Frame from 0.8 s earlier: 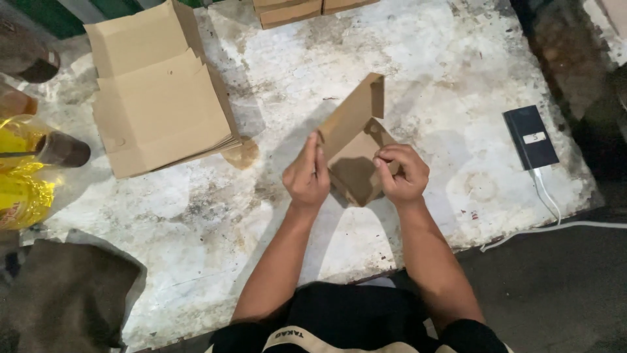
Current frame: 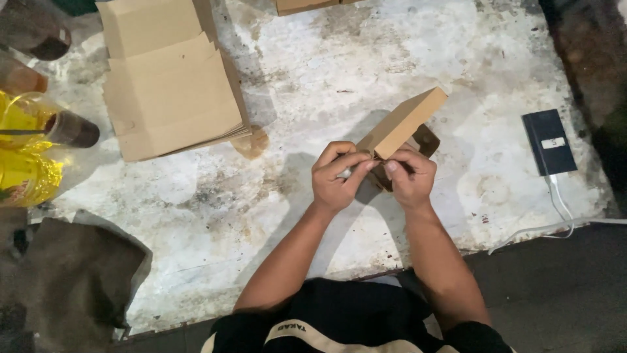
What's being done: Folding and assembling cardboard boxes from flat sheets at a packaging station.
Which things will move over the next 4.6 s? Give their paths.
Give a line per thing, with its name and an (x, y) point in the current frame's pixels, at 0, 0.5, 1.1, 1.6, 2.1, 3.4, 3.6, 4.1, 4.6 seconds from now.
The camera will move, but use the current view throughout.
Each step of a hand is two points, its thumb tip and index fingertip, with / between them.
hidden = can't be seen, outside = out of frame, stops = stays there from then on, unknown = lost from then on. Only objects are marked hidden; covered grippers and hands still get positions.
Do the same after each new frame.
brown cardboard clamshell box: (400, 135) (402, 137) (401, 136) (391, 138) (358, 106) (378, 119) (377, 117) (367, 115) (383, 116)
left hand: (374, 156)/(371, 154) (373, 155)/(372, 153) (376, 160)/(379, 157) (351, 148)/(354, 139) (308, 134)/(302, 120) (364, 156)/(362, 146) (368, 157)/(363, 145) (355, 152)/(347, 137) (370, 158)/(385, 152)
right hand: (386, 157)/(384, 159) (382, 157)/(382, 156) (382, 156)/(385, 153) (418, 149)/(419, 142) (395, 139)/(417, 115) (369, 154)/(379, 124) (377, 159)/(378, 122) (397, 147)/(409, 117) (421, 133)/(422, 120)

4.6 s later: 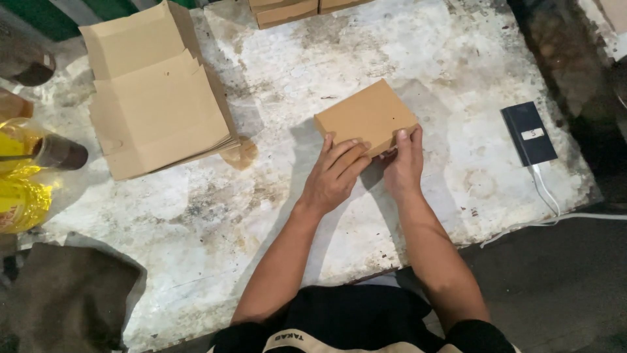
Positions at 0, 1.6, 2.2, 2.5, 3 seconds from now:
left hand: (357, 160)/(370, 154) (348, 154)/(342, 131) (297, 133)/(289, 120) (220, 134)/(198, 122) (220, 131)/(208, 126)

